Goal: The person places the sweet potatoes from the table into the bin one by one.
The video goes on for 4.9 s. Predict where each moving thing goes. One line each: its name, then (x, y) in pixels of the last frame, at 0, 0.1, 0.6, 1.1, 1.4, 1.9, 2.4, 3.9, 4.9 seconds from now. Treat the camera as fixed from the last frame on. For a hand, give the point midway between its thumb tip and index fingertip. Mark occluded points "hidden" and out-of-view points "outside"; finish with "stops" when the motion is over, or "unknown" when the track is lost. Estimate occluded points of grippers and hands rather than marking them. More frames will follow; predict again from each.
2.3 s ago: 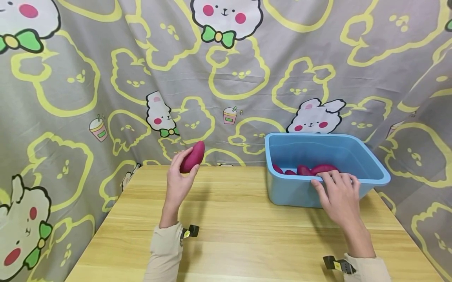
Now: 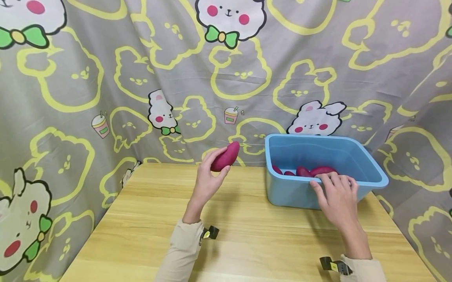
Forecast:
purple sweet potato: (225, 157) (227, 156) (236, 156) (242, 154) (244, 153) (248, 153) (253, 154) (277, 158) (283, 164)
left hand: (228, 158) (230, 158) (239, 157) (246, 156) (247, 155) (251, 155) (256, 155) (277, 160) (284, 164)

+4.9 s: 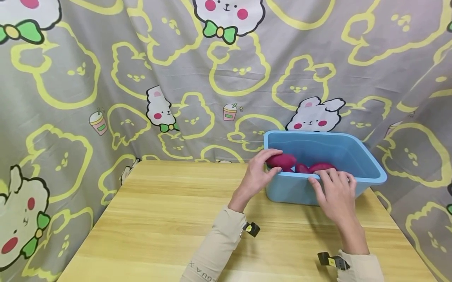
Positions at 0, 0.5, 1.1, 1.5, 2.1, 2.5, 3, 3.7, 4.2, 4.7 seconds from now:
left hand: (283, 161) (278, 164) (264, 164) (251, 164) (237, 163) (220, 157) (196, 154) (179, 148) (173, 146) (172, 143)
right hand: (314, 178) (314, 178) (314, 177) (313, 176) (308, 171) (311, 167) (314, 162) (323, 156) (334, 152) (339, 148)

